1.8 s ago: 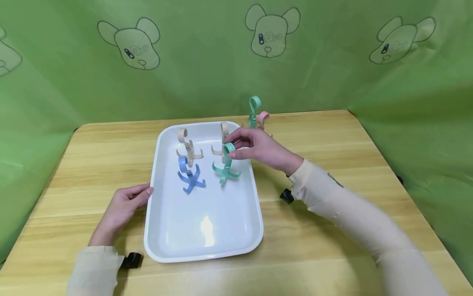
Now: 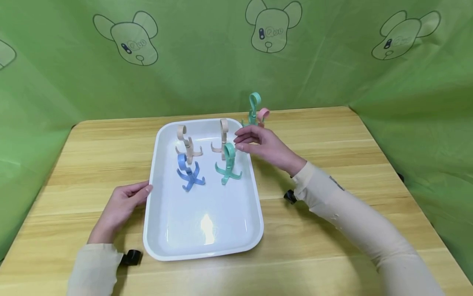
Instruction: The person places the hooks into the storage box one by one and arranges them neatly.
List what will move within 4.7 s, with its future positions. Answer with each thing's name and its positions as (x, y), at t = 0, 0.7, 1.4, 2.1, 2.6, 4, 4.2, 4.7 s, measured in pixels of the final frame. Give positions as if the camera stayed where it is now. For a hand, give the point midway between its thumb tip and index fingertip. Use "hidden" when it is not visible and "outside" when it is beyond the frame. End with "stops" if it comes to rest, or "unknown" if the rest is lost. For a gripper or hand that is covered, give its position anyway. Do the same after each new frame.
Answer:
pink plastic hook: (262, 122) (262, 122) (262, 122) (261, 127) (261, 128) (274, 125) stops
right hand: (249, 140) (267, 124) (282, 107) (273, 112) (273, 113) (286, 108) stops

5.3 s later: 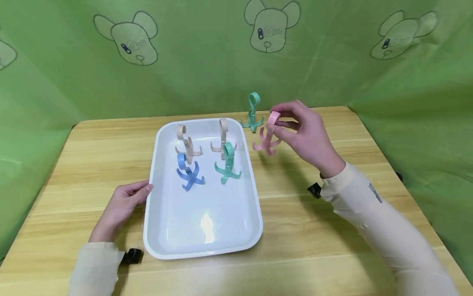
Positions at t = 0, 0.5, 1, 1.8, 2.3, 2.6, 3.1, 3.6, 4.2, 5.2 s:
pink plastic hook: (269, 135) (259, 150) (249, 164) (223, 181) (206, 192) (200, 197) (196, 201) (195, 204) (198, 209) (198, 209)
right hand: (281, 119) (273, 135) (260, 152) (230, 170) (212, 183) (206, 185) (201, 189) (201, 195) (203, 197) (240, 150)

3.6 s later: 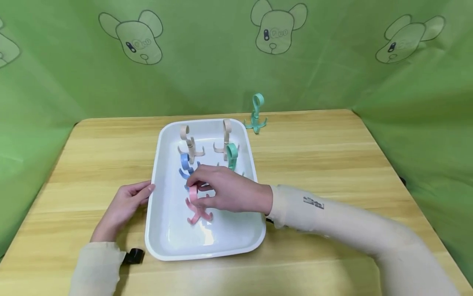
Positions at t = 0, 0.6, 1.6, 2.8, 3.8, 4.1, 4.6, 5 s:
right hand: (205, 196) (207, 199) (245, 152) (279, 117) (272, 99) (270, 95) (269, 100) (271, 100)

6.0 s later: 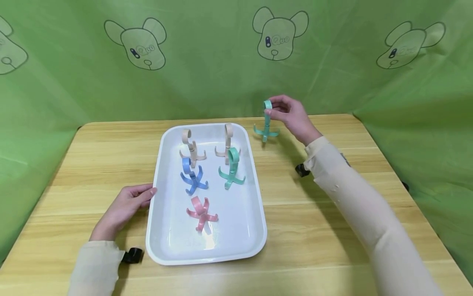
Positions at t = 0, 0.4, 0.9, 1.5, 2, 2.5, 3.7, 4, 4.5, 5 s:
green plastic hook: (267, 123) (270, 125) (276, 128) (282, 136) (282, 146) (276, 156) (248, 182) (244, 187) (238, 193) (236, 197)
right hand: (277, 107) (281, 109) (288, 110) (295, 118) (295, 128) (289, 137) (259, 168) (253, 172) (247, 179) (245, 183)

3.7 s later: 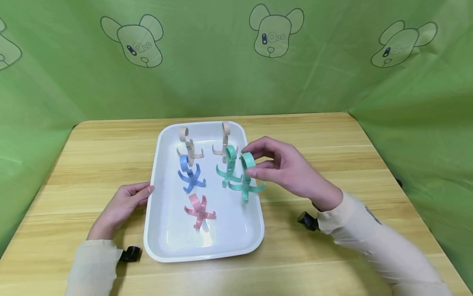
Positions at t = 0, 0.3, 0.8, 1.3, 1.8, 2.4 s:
green plastic hook: (246, 178) (242, 183) (237, 189) (234, 193) (233, 196) (232, 198)
right hand: (257, 163) (251, 167) (245, 175) (243, 179) (242, 182) (241, 185)

